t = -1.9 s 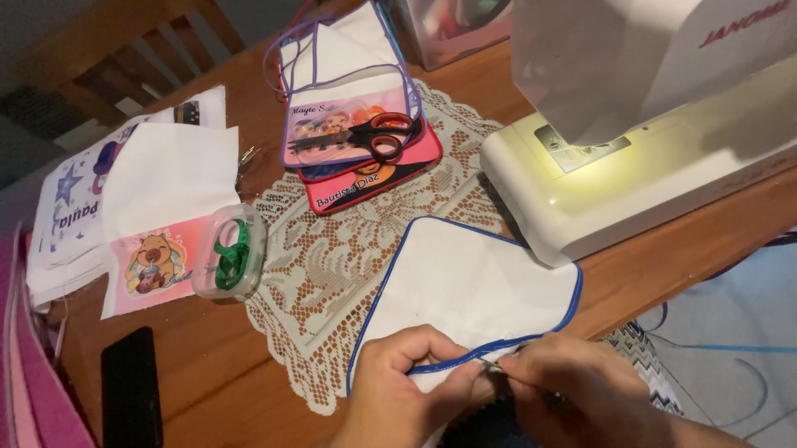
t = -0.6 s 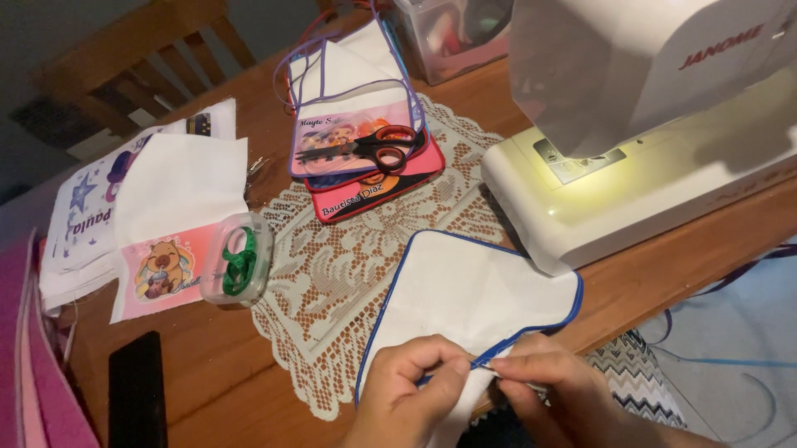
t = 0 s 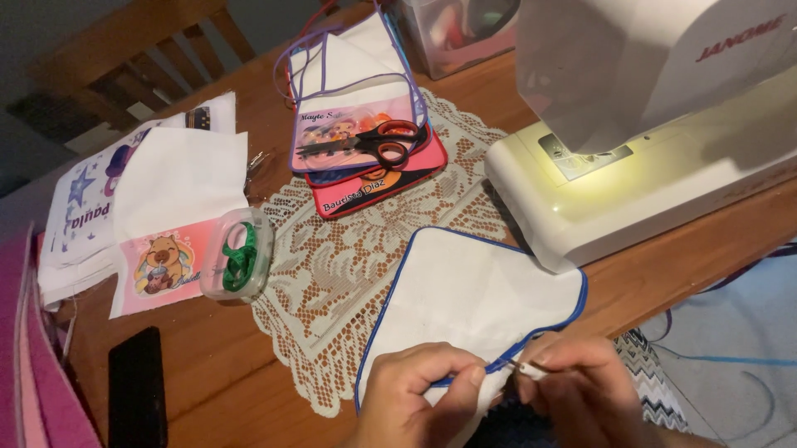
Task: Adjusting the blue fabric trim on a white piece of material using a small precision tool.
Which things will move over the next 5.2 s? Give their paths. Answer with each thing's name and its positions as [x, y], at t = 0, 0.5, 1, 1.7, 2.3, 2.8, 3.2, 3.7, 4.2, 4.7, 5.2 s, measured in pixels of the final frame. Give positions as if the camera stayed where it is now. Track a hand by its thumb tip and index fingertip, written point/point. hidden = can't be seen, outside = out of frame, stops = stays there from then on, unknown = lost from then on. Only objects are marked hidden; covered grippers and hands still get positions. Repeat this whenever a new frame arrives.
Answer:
white seam ripper: [530, 371] [564, 361] [542, 368] [505, 380] [556, 388] [548, 396] [555, 371] [562, 345] [510, 363] [501, 366] [499, 363]
left hand: [479, 372]/[482, 382] [477, 365]/[478, 392] [463, 348]/[470, 356] [459, 362]/[474, 366] [486, 383]/[489, 366] [484, 377]/[492, 374] [445, 346]/[453, 350] [457, 368]/[459, 363] [465, 369]/[466, 363] stops
right hand: [551, 379]/[539, 364] [511, 387]/[515, 333] [516, 400]/[543, 401] [512, 399]/[518, 377] [514, 369]/[506, 355] [520, 395]/[522, 405] [528, 388]/[516, 405] [524, 344]/[521, 340] [521, 379]/[512, 360] [506, 377]/[511, 366] [505, 373]/[500, 359]

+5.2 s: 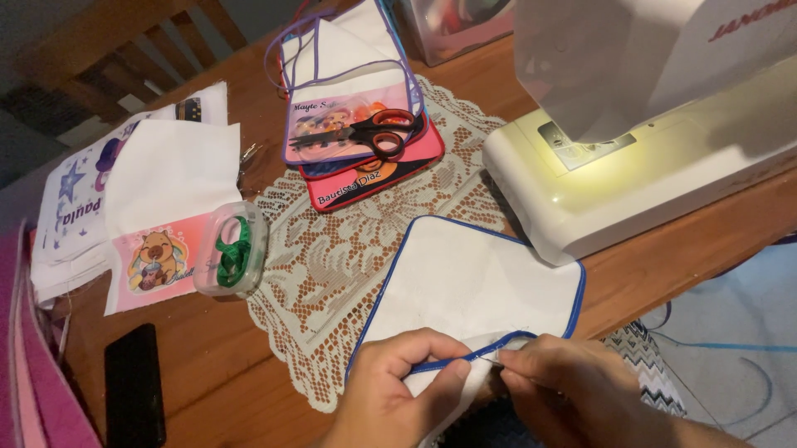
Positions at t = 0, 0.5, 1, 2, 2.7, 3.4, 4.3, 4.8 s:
white seam ripper: [501, 362] [531, 366] [504, 361] hidden [559, 342] [582, 356] [561, 345] [530, 314]
left hand: [465, 366]/[469, 366] [475, 367]/[479, 370] [466, 365]/[473, 358] [467, 362]/[471, 362] [475, 371]/[473, 359] [485, 375]/[480, 369] stops
right hand: [507, 372]/[502, 358] [543, 383]/[540, 363] [516, 376]/[519, 367] [503, 373]/[486, 360] [569, 350]/[540, 324] [559, 361]/[535, 357] [543, 357]/[517, 353] [510, 320]/[502, 334]

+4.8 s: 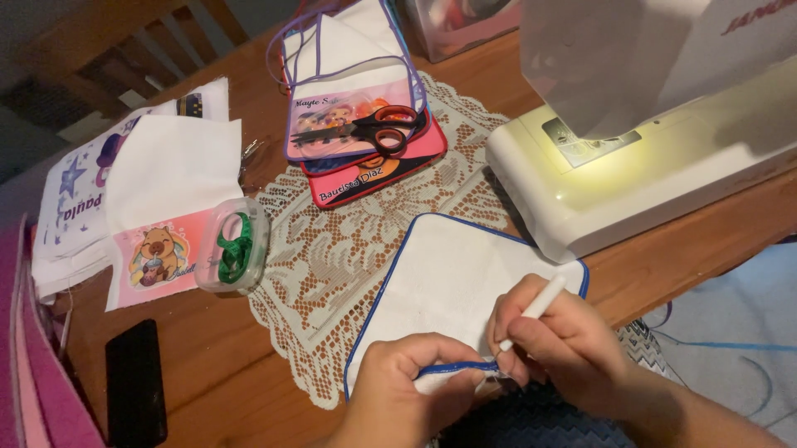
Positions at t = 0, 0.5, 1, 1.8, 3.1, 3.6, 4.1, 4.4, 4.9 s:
white seam ripper: [530, 314] [510, 316] [507, 328] [576, 329] [536, 387] [499, 306] [583, 312] [537, 346] [522, 362]
left hand: [482, 376]/[482, 369] [488, 384]/[493, 374] [485, 395]/[488, 384] [446, 359]/[441, 364] [476, 369]/[453, 381] [476, 387]/[476, 383] [468, 371]/[460, 369] [465, 359]/[456, 366] [476, 373]/[467, 377]
right hand: [511, 320]/[502, 334] [502, 314]/[495, 340] [505, 314]/[503, 346] [565, 338]/[522, 317] [511, 388]/[486, 364] [490, 311]/[482, 334] [558, 321]/[528, 303] [480, 370]/[484, 343] [478, 367]/[478, 353]

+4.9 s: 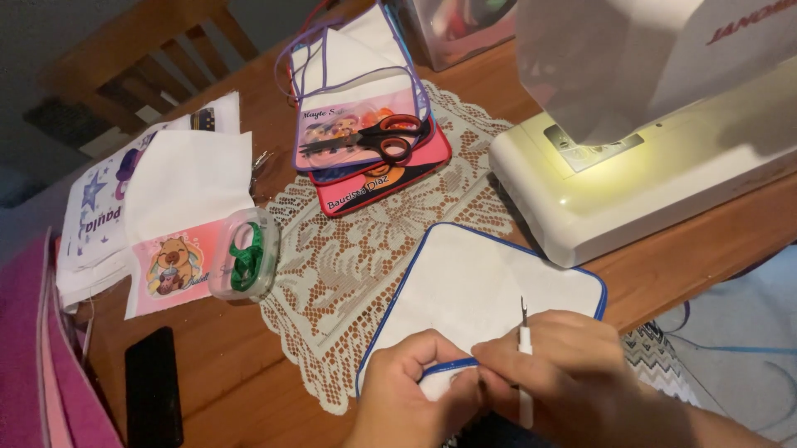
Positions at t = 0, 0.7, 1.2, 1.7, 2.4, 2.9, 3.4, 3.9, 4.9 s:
white cloth with blue trim: [476, 310] [476, 310] [481, 305] [479, 303] [474, 309] [472, 310] [460, 311] [451, 310] [458, 315]
white seam ripper: [526, 365] [536, 346] [564, 326] [567, 328] [571, 323] [562, 322] [537, 311] [517, 306] [520, 346]
left hand: [482, 377]/[473, 380] [471, 366]/[468, 363] [452, 344]/[452, 343] [471, 352]/[465, 335] [472, 352]/[471, 348] [475, 353]/[473, 351] [475, 355]/[473, 349] [479, 356]/[477, 350] [456, 343]/[451, 344]
right hand: [482, 370]/[482, 355] [494, 366]/[486, 337] [504, 350]/[546, 341] [505, 342]/[540, 332] [559, 328]/[524, 333] [547, 326]/[521, 333] [521, 310]/[509, 330] [514, 291]/[505, 323] [509, 345]/[526, 379]

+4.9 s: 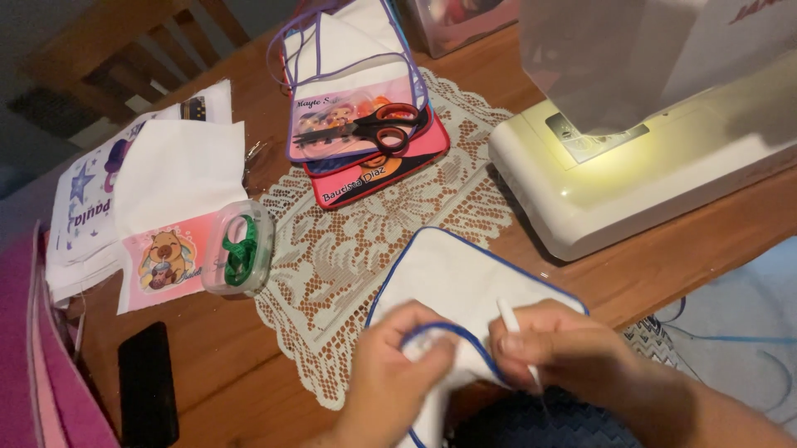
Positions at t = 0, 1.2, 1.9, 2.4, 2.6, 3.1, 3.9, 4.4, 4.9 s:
white cloth with blue trim: [456, 311] [465, 301] [465, 298] [466, 302] [464, 304] [462, 301] [463, 295] [464, 293] [465, 304]
white seam ripper: [519, 343] [603, 389] [544, 378] [542, 353] [533, 361] [562, 317] [562, 404] [654, 445] [591, 396]
left hand: [453, 339]/[448, 341] [463, 346]/[464, 346] [468, 353]/[459, 353] [474, 359]/[467, 360] [486, 365]/[478, 360] [461, 351]/[461, 344] [473, 409]/[462, 395] [471, 390]/[439, 404] [468, 373]/[457, 376]
right hand: [507, 343]/[525, 377] [526, 383]/[576, 390] [477, 357]/[493, 336] [527, 341]/[524, 357] [499, 357]/[507, 376] [550, 322]/[523, 322] [495, 376]/[493, 363] [589, 435]/[596, 447] [531, 352]/[527, 349]

